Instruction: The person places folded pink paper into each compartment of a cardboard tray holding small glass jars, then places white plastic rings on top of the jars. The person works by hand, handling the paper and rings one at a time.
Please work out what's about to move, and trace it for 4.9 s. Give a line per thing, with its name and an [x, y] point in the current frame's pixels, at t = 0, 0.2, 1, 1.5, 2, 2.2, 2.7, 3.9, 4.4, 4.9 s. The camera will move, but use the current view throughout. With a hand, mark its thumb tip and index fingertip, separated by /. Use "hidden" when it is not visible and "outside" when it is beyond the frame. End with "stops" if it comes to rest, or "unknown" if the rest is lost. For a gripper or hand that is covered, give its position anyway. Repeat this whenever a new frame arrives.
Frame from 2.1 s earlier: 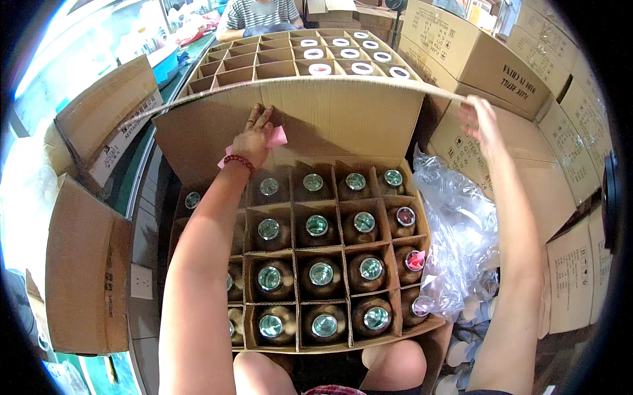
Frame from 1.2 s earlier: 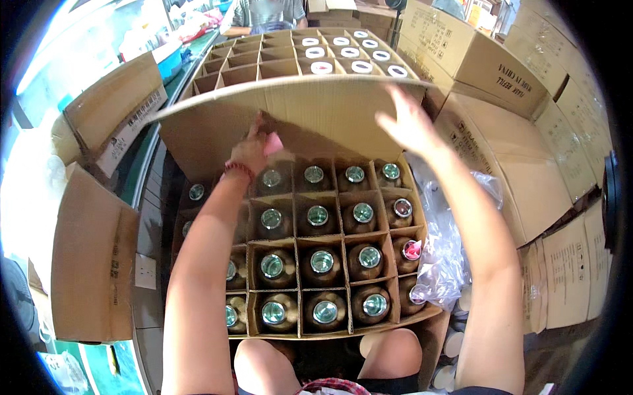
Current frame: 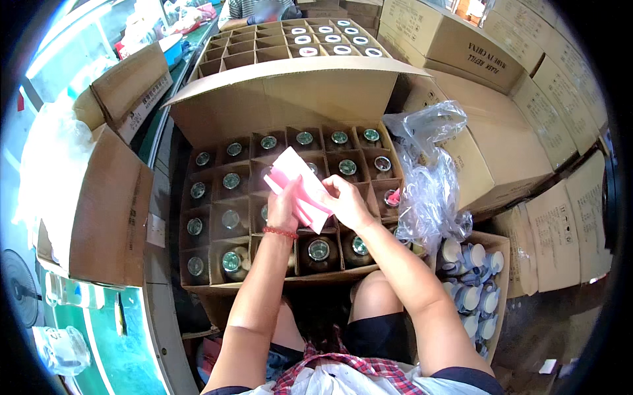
stack of folded pink papers: [300, 188] [305, 196] [302, 192] [304, 193] [302, 189] [299, 188] [302, 184] [291, 184] [278, 183] [284, 182]
left hand: [297, 177]/[295, 172] [302, 186]/[302, 183] [296, 181]/[295, 182] [298, 182]/[298, 182] [293, 180]/[295, 179] [291, 181]/[291, 180] [298, 177]/[298, 175] [284, 175]/[285, 175] [270, 173]/[273, 172] [275, 172]/[279, 171]
right hand: [317, 193]/[318, 187] [328, 195]/[329, 199] [365, 135]/[364, 127] [374, 135]/[377, 133] [361, 135]/[375, 135] [319, 152]/[326, 160] [310, 167]/[312, 168] [345, 129]/[348, 129] [347, 136]/[351, 132] [347, 136]/[345, 135]

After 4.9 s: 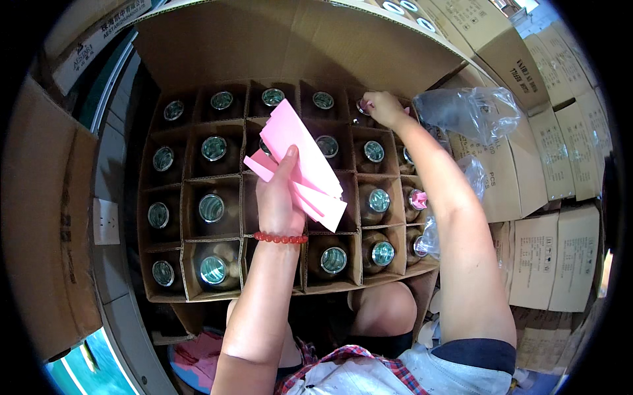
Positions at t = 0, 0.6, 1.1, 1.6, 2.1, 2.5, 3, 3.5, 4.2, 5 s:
stack of folded pink papers: [299, 164] [303, 166] [308, 166] [317, 162] [288, 160] [287, 162] [293, 163] [313, 169] [301, 173] [316, 174]
folded pink paper: hidden hidden hidden [345, 124] [380, 148] [371, 144] [370, 149] stops
folded pink paper: hidden hidden hidden hidden hidden hidden hidden hidden [391, 210] [378, 198]
left hand: [290, 149]/[290, 145] [294, 152]/[291, 147] [305, 155]/[297, 148] [314, 155]/[305, 150] [280, 146]/[271, 143] [279, 147]/[274, 143] [288, 149]/[286, 144] [311, 157]/[304, 150] [300, 152]/[293, 146] [311, 158]/[310, 153]
right hand: [368, 107]/[365, 105] [354, 120]/[363, 108] [332, 154]/[336, 166] [361, 140]/[353, 146] [397, 146]/[398, 146] [375, 171]/[371, 150] [375, 142]/[369, 131] [366, 152]/[365, 139] [400, 204]/[400, 202] [379, 210]/[382, 203]

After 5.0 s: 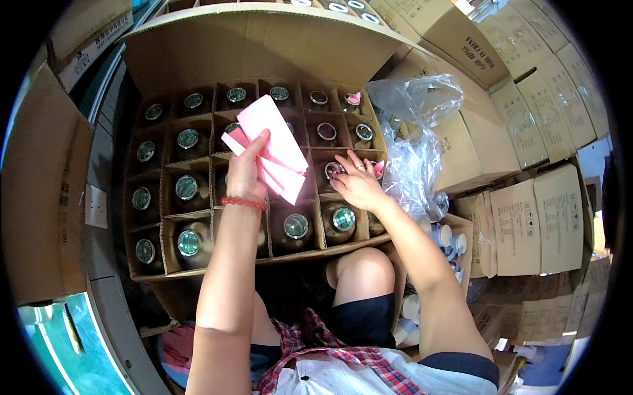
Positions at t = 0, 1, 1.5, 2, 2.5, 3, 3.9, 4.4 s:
stack of folded pink papers: [270, 147] [248, 221] [235, 211] [234, 211] [251, 214] [222, 215] [243, 212] [251, 210]
folded pink paper: hidden [354, 223] [327, 223] [337, 223] stops
left hand: [264, 132]/[265, 132] [244, 208]/[241, 199] [231, 200]/[230, 192] [230, 200]/[229, 191] [243, 207]/[240, 198] [220, 204]/[216, 196] [237, 203]/[235, 193] [246, 199]/[248, 194]
right hand: [337, 182]/[339, 177] [364, 213]/[364, 209] [331, 223]/[331, 216] [341, 234]/[335, 214] [334, 224]/[339, 209] [317, 213]/[310, 206] [261, 198]/[267, 204] [269, 195]/[269, 193]

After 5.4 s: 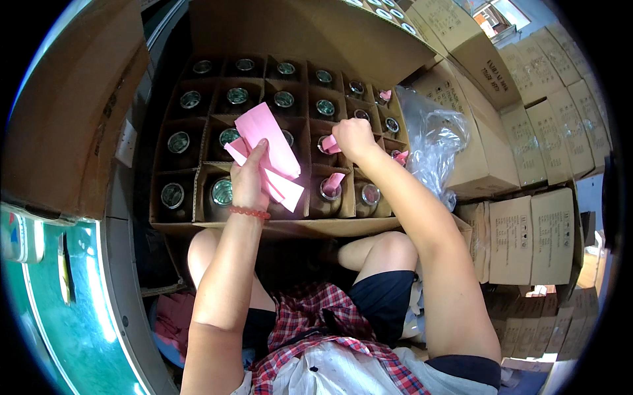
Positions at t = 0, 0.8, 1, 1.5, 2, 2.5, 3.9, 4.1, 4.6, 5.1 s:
stack of folded pink papers: [267, 155] [277, 155] [279, 155] [283, 153] [275, 151] [273, 149] [274, 138] [275, 140] [268, 146] [269, 151]
folded pink paper: hidden hidden hidden [304, 145] [337, 110] [328, 108] stops
folded pink paper: hidden hidden hidden hidden hidden hidden hidden hidden [339, 80] [326, 79]
left hand: [263, 142]/[261, 139] [273, 144]/[269, 140] [279, 144]/[275, 142] [282, 142]/[280, 141] [264, 139]/[260, 137] [262, 138]/[258, 137] [269, 137]/[263, 133] [272, 137]/[267, 132] [266, 140]/[261, 137] [270, 145]/[264, 143]
right hand: [340, 138]/[343, 140] [313, 136]/[315, 136] [294, 143]/[297, 147] [308, 132]/[302, 137] [348, 106]/[348, 106] [339, 100]/[339, 101] [303, 117]/[303, 122] [297, 127]/[298, 130] [344, 78]/[342, 75] [332, 74]/[332, 76]

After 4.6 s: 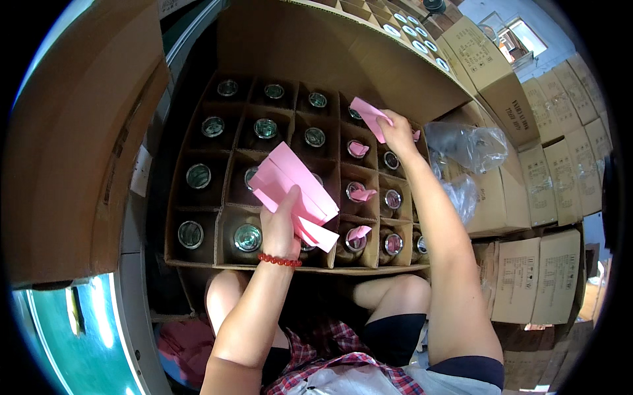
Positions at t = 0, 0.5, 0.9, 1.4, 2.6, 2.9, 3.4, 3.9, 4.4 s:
stack of folded pink papers: [296, 193] [297, 198] [298, 199] [296, 195] [291, 173] [293, 178] [284, 185] [288, 187] [289, 188]
folded pink paper: [371, 118] [355, 111] [355, 111] [352, 109] [348, 114] stops
folded pink paper: hidden hidden hidden hidden [317, 143] [312, 150] [328, 117] [321, 109] [317, 99]
left hand: [294, 187]/[288, 180] [298, 193]/[290, 187] [300, 194]/[293, 188] [298, 191]/[291, 186] [286, 183]/[280, 176] [285, 184]/[280, 177] [280, 183]/[277, 178] [286, 186]/[283, 182] [287, 189]/[284, 184]
right hand: [377, 118]/[374, 113] [362, 108]/[362, 110] [361, 113]/[356, 108] [358, 114]/[353, 113] [332, 148]/[330, 148] [334, 114]/[332, 108] [337, 110]/[334, 105] [326, 105]/[330, 98] [318, 108]/[318, 95]

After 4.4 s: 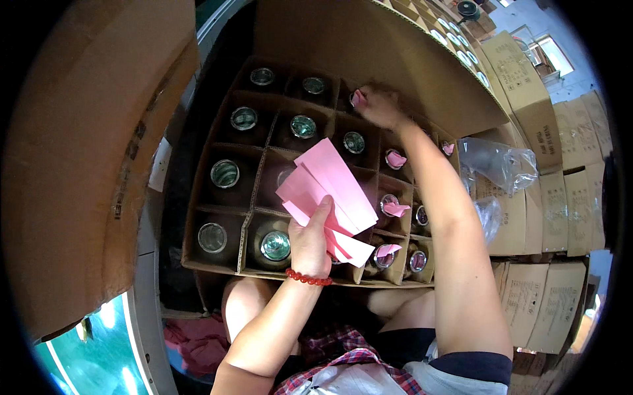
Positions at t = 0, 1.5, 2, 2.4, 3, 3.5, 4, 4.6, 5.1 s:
stack of folded pink papers: [327, 197] [325, 194] [322, 194] [317, 192] [315, 186] [317, 193] [318, 195] [298, 182] [302, 179]
folded pink paper: hidden [365, 155] [356, 142] [358, 142] [352, 143] [352, 143] [352, 143] [352, 143] hidden
folded pink paper: hidden hidden hidden hidden [338, 167] [332, 92] [314, 80] stops
left hand: [326, 199]/[322, 191] [318, 188]/[317, 181] [314, 189]/[311, 183] [307, 186]/[305, 179] [305, 185]/[301, 178] [311, 188]/[307, 181] [311, 192]/[311, 185] [288, 182]/[282, 174] [295, 178]/[293, 171]
right hand: [359, 108]/[359, 94] [377, 154]/[377, 161] [367, 148]/[368, 145] [359, 141]/[356, 138] [343, 160]/[334, 159] [335, 87]/[341, 86] [320, 83]/[314, 73] [309, 95]/[312, 95] [323, 152]/[332, 159]

